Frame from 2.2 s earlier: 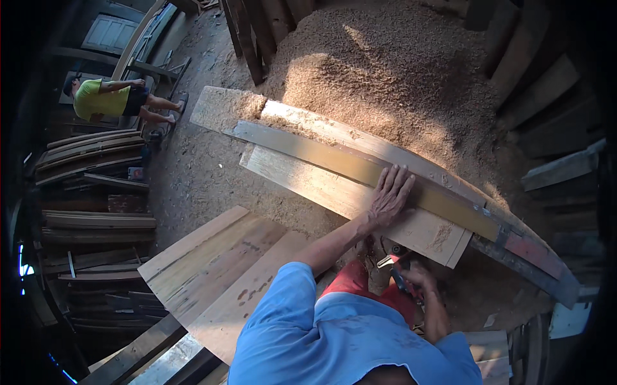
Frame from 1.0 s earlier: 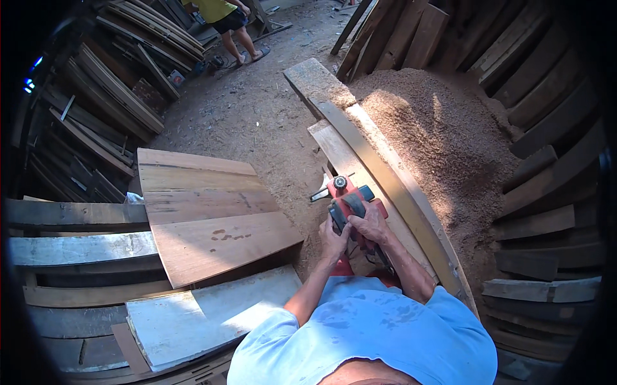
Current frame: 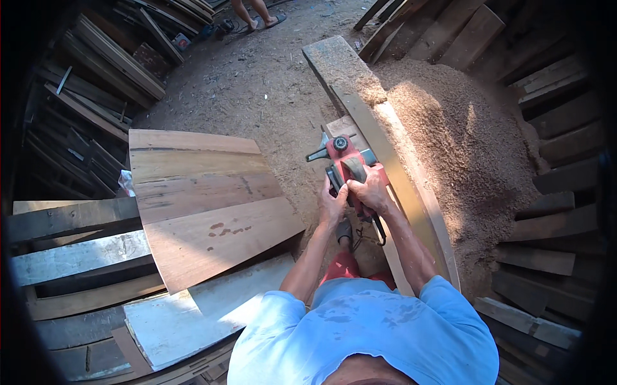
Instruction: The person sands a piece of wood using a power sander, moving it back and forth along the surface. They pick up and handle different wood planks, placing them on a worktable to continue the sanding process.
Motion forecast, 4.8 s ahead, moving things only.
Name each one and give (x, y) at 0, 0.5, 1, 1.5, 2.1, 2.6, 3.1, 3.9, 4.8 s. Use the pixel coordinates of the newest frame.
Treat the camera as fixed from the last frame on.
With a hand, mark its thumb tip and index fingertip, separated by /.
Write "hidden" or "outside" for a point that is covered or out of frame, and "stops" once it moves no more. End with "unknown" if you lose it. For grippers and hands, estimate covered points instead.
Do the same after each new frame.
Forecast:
red and teal electric hand planer: (351, 168) (363, 202) (342, 148) (363, 197) (346, 168) (362, 199) (336, 138) (367, 212) (369, 215)
left hand: (346, 187)/(333, 173) (360, 225)/(341, 207) (339, 164)/(335, 156) (357, 222)/(340, 206) (344, 186)/(335, 175) (358, 223)/(339, 206) (329, 152)/(325, 144) (361, 235)/(342, 219) (362, 236)/(347, 222)
right hand: (350, 185)/(353, 179) (363, 224)/(367, 215) (344, 160)/(349, 152) (359, 221)/(364, 210) (346, 184)/(351, 174) (360, 221)/(365, 212) (332, 150)/(337, 146) (365, 235)/(373, 229) (367, 239)/(372, 229)

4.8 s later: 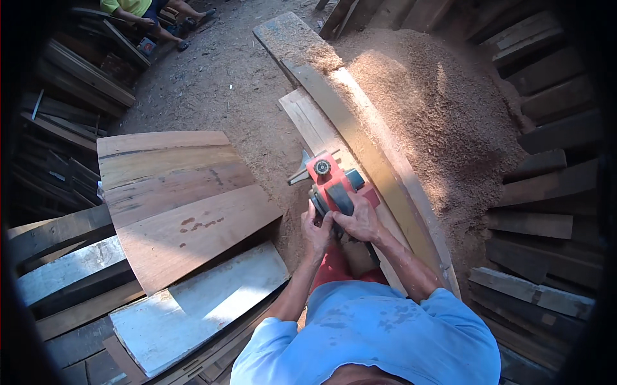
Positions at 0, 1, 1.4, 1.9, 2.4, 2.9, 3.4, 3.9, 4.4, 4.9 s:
red and teal electric hand planer: (335, 189) (287, 117) (316, 156) (351, 215) (284, 110) (335, 187) (358, 229) (308, 146) (378, 259) (327, 176)
left hand: (331, 213)/(314, 200) (283, 132)/(281, 125) (311, 176)/(303, 166) (347, 238)/(328, 223) (280, 125)/(278, 120) (332, 209)/(322, 196) (353, 249)/(336, 235) (302, 164)/(301, 157) (369, 278)/(357, 264) (322, 197)/(313, 185)
right hand: (332, 215)/(339, 204) (284, 130)/(291, 127) (312, 175)/(320, 165) (351, 243)/(357, 233) (280, 123)/(288, 119) (335, 212)/(341, 200) (358, 257)/(364, 246) (306, 163)/(312, 158) (379, 287)/(382, 275) (323, 199)/(333, 189)

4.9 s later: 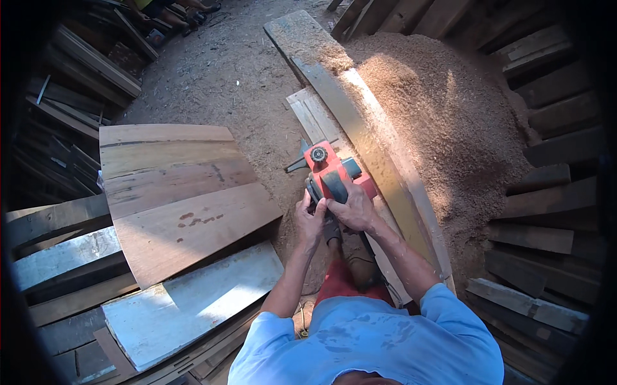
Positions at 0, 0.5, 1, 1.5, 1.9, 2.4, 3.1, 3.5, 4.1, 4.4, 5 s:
red and teal electric hand planer: (331, 177) (294, 116) (370, 247) (360, 231) (330, 170) (384, 285) (339, 190) (339, 191) (374, 259) (344, 201) (291, 102)
left hand: (324, 199)/(316, 187) (287, 129)/(289, 125) (363, 267)/(347, 252) (352, 247)/(339, 233) (320, 185)/(317, 176) (378, 303)/(364, 286) (332, 208)/(325, 195) (334, 212)/(327, 200) (367, 280)/(354, 264) (337, 224)/(325, 209) (286, 122)/(285, 118)
right hand: (326, 201)/(336, 191) (293, 125)/(296, 123) (370, 275)/(375, 263) (359, 257)/(364, 245) (331, 192)/(330, 191) (387, 310)/(390, 298) (338, 216)/(342, 207) (340, 215)/(342, 208) (374, 287)/(377, 275) (341, 227)/(349, 215) (285, 114)/(292, 113)

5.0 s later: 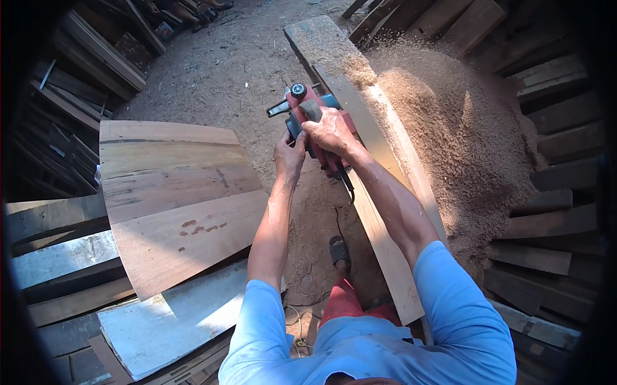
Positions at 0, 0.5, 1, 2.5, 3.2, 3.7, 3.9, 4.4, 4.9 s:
red and teal electric hand planer: (312, 116) (377, 259) (327, 150) (326, 137) (377, 258) (393, 298) (375, 254) (357, 217) (398, 319)
left hand: (305, 136)/(303, 130) (368, 279)/(350, 261) (319, 169)/(319, 161) (320, 157)/(317, 150) (368, 277)/(352, 261) (383, 313)/(371, 299) (363, 269)/(352, 255) (345, 227)/(344, 220) (386, 328)/(377, 316)
right hand: (308, 129)/(314, 127) (375, 284)/(379, 272) (327, 167)/(331, 163) (325, 156)/(329, 153) (375, 289)/(382, 274) (391, 324)/(397, 314) (374, 282)/(379, 270) (356, 245)/(358, 236) (399, 342)/(402, 331)

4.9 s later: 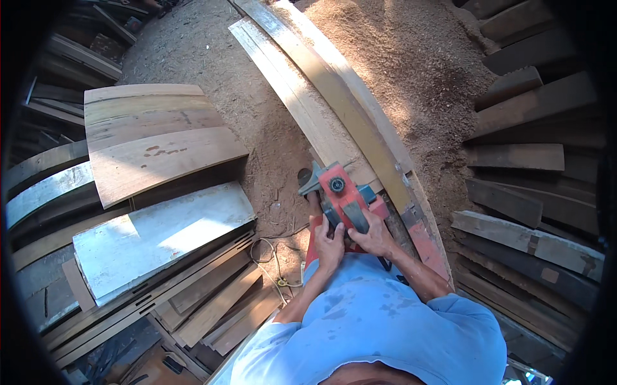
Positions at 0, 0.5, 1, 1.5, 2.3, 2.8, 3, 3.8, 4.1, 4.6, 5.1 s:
red and teal electric hand planer: (347, 203) (294, 111) (330, 166) (320, 158) (293, 109) (342, 198) (309, 138) (344, 197) (288, 109) (337, 165) (331, 164)
left hand: (339, 220)/(328, 207) (282, 129)/(285, 123) (322, 187)/(310, 175) (313, 176)/(305, 166) (287, 128)/(285, 122) (334, 213)/(325, 200) (301, 153)/(301, 143) (337, 214)/(328, 204) (270, 121)/(282, 125) (334, 191)/(313, 179) (325, 185)/(311, 173)
right hand: (350, 228)/(353, 216) (289, 131)/(298, 126) (328, 191)/(334, 181) (318, 181)/(327, 172) (287, 129)/(296, 122) (344, 222)/(349, 212) (309, 158)/(314, 150) (346, 222)/(350, 211) (282, 123)/(283, 118) (338, 191)/(342, 184) (328, 188)/(334, 176)

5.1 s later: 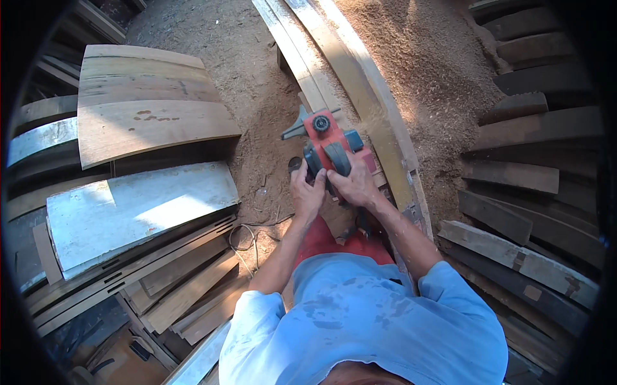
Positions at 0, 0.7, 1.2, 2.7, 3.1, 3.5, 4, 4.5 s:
red and teal electric hand planer: (333, 148) (346, 199) (317, 126) (319, 131) (267, 29) (265, 17) (321, 125) (338, 165)
left hand: (323, 170)/(309, 156) (340, 219)/(324, 202) (307, 148)/(297, 137) (309, 154)/(298, 143) (253, 42)/(258, 46) (243, 25)/(253, 34) (301, 146)/(297, 137) (331, 190)/(315, 173)
right hand: (328, 172)/(335, 161) (347, 225)/(350, 211) (310, 147)/(322, 141) (315, 157)/(321, 148) (257, 36)/(262, 36) (255, 18)/(259, 21) (317, 147)/(322, 137) (336, 194)/(340, 183)

